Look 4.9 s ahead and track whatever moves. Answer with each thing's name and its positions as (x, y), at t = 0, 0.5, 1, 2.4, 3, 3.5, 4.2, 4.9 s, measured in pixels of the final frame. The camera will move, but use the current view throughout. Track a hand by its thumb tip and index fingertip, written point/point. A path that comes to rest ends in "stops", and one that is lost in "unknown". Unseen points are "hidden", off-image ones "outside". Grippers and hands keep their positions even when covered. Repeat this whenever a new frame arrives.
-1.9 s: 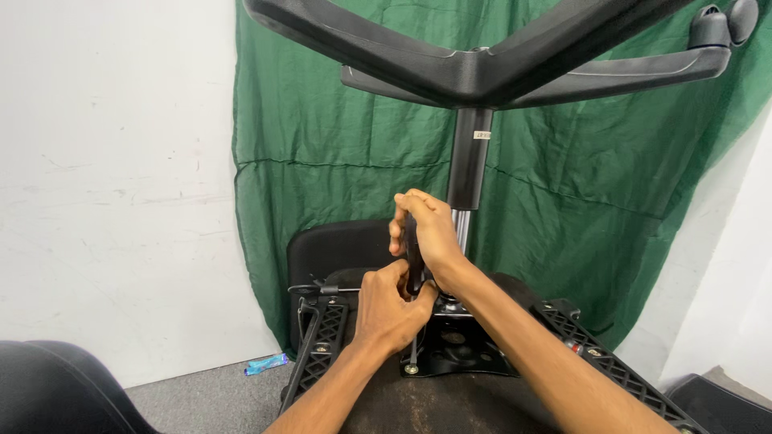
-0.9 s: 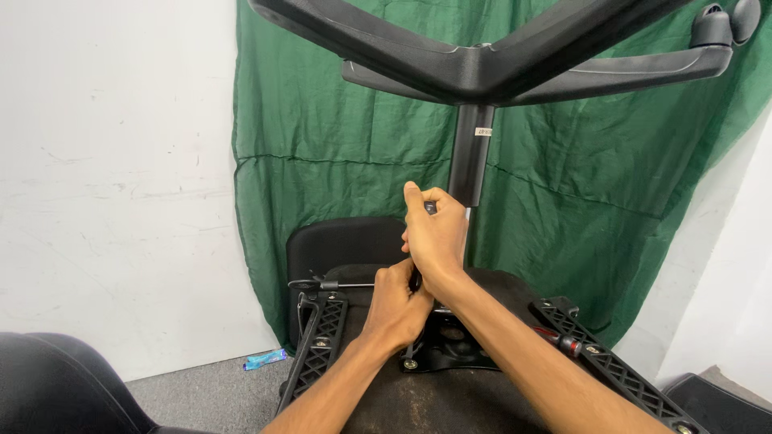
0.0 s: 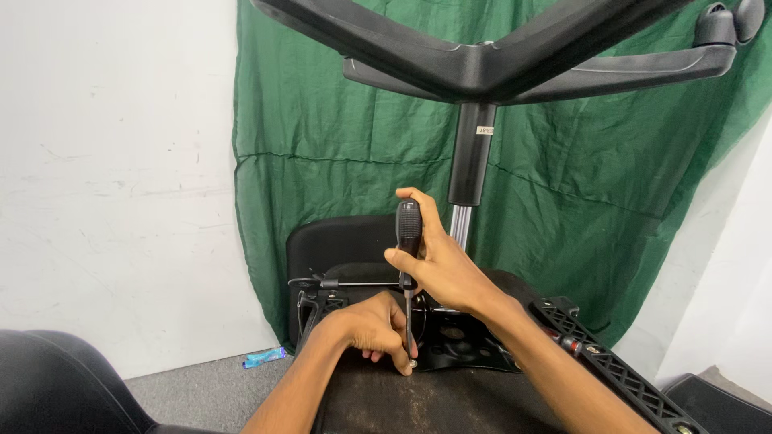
black-handled flathead screwdriver: (408, 277) (411, 280) (415, 279) (420, 281) (438, 277) (534, 285) stops
left hand: (404, 369)/(402, 358) (407, 365)/(402, 358) (403, 368)/(398, 360) (421, 334)/(409, 336) (441, 330)/(433, 331) (538, 333)/(533, 338) (537, 332)/(534, 336) (536, 334)/(528, 347)
right hand: (390, 249)/(402, 194) (395, 260)/(410, 190) (402, 250)/(416, 192) (411, 232)/(423, 199) (438, 233)/(431, 194) (523, 242)/(530, 202) (532, 242)/(545, 201) (527, 247)/(541, 203)

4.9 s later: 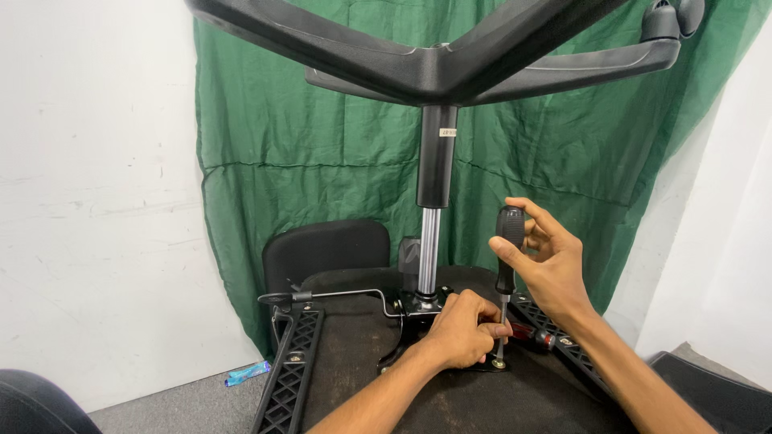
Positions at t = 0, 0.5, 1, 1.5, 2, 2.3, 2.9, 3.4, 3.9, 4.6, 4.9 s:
black-handled flathead screwdriver: (505, 282) (505, 283) (506, 282) (492, 289) (504, 285) (502, 283) (496, 286) (492, 287) (490, 287) (497, 287) (497, 282)
left hand: (509, 330)/(503, 343) (502, 344)/(503, 337) (464, 331)/(468, 315) (476, 362)/(483, 336) (473, 364)/(486, 345) (470, 365)/(491, 350) (489, 351)/(491, 344) (489, 350)/(487, 346) (490, 351)/(490, 345) (491, 362)/(494, 345) (489, 362)/(493, 346)
right hand: (494, 245)/(505, 201) (498, 237)/(502, 202) (491, 192)/(509, 208) (462, 195)/(474, 227) (495, 185)/(499, 222) (481, 191)/(495, 223) (477, 188)/(485, 225) (470, 190)/(480, 228) (466, 191)/(477, 230) (478, 195)/(487, 227) (477, 193)/(485, 224)

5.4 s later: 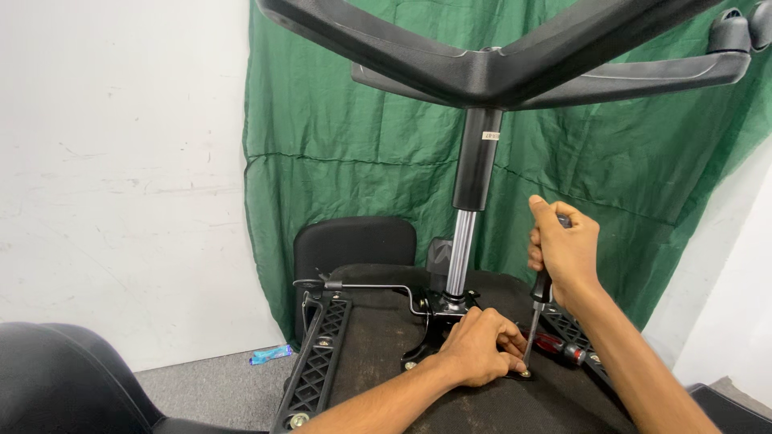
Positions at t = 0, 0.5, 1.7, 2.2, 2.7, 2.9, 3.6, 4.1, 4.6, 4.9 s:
black-handled flathead screwdriver: (543, 291) (543, 292) (533, 289) (539, 290) (535, 290) (534, 294) (533, 292) (538, 292) (537, 292) (527, 292)
left hand: (519, 368)/(524, 354) (518, 367)/(524, 353) (519, 369)/(519, 358) (522, 372)/(519, 359) (520, 374)/(522, 357) (526, 374)/(521, 360) (524, 374)/(518, 362) (524, 374)/(523, 363) (515, 365)/(521, 356) (511, 336)/(519, 330)
right hand: (533, 199)/(543, 229) (544, 198)/(549, 230) (512, 202)/(532, 227) (538, 201)/(554, 230) (525, 198)/(531, 227) (527, 196)/(529, 228) (532, 210)/(529, 231) (546, 210)/(523, 211) (530, 185)/(535, 220) (518, 192)/(525, 228)

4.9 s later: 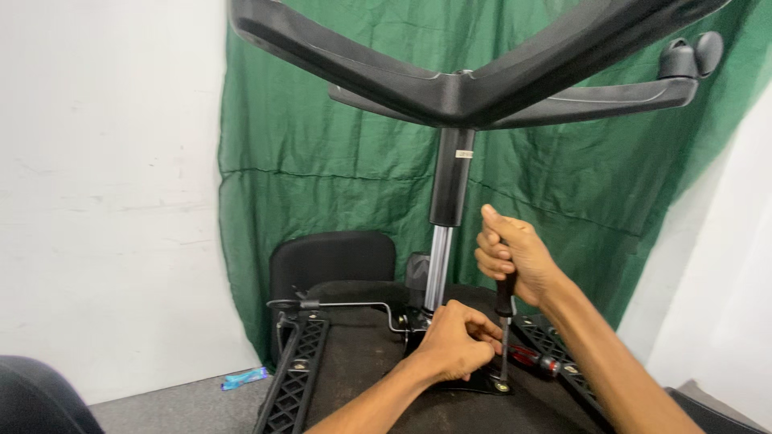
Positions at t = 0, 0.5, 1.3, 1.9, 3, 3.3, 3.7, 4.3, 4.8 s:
left hand: (492, 348)/(499, 341) (505, 350)/(504, 345) (505, 353)/(505, 349) (507, 358)/(501, 349) (513, 356)/(508, 361) (512, 357)/(509, 354) (511, 358)/(510, 356) (510, 356)/(506, 360) (508, 358)/(505, 362)
right hand: (494, 207)/(501, 242) (492, 211)/(504, 248) (511, 209)/(526, 246) (491, 208)/(495, 236) (514, 207)/(522, 235) (503, 209)/(511, 237) (497, 213)/(511, 243) (493, 208)/(499, 235) (505, 208)/(514, 239)

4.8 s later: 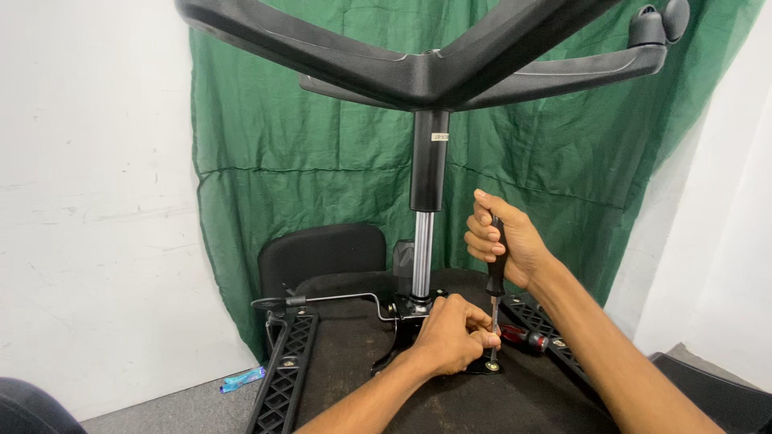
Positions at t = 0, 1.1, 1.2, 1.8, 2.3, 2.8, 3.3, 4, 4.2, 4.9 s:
left hand: (494, 340)/(491, 344) (493, 340)/(491, 342) (493, 341)/(491, 341) (492, 341)/(489, 344) (497, 346)/(489, 346) (496, 353)/(491, 348) (494, 354)/(490, 346) (487, 345)/(493, 347) (487, 343)/(492, 345) (491, 356)/(490, 348)
right hand: (480, 191)/(490, 221) (472, 194)/(479, 221) (468, 193)/(476, 221) (461, 191)/(468, 223) (490, 190)/(501, 218) (494, 191)/(501, 218) (478, 191)/(487, 219) (488, 187)/(487, 224) (482, 186)/(482, 224) (485, 189)/(490, 215)

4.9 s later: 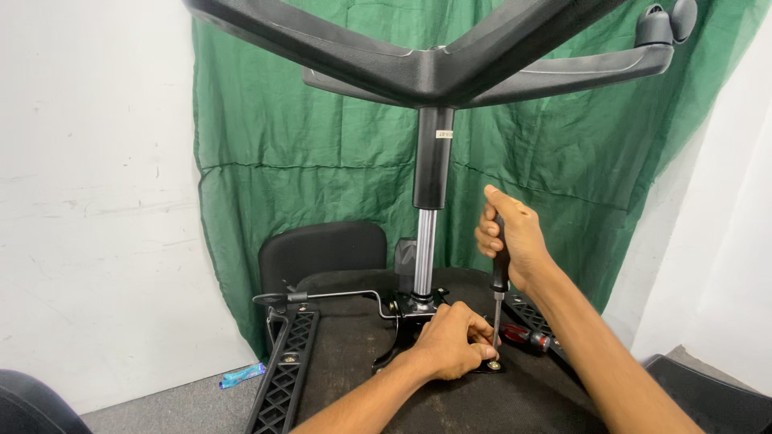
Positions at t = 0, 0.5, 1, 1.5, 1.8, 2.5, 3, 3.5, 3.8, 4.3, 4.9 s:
black-handled flathead screwdriver: (499, 286) (509, 284) (501, 284) (497, 298) (488, 309) (468, 346) stops
left hand: (493, 356)/(492, 348) (492, 364)/(494, 347) (499, 341)/(492, 338) (511, 308)/(501, 321) (507, 303)/(491, 304) (483, 326)/(476, 333) (481, 322)/(474, 332) (477, 323)/(472, 332) (484, 326)/(477, 336) stops
right hand: (490, 189)/(495, 214) (506, 188)/(508, 212) (494, 188)/(494, 213) (491, 203)/(494, 225) (473, 223)/(472, 241) (448, 282)/(453, 303) (527, 233)/(475, 197) (601, 313)/(540, 255) (588, 345)/(539, 294) (560, 334)/(520, 296) (580, 339)/(537, 306)

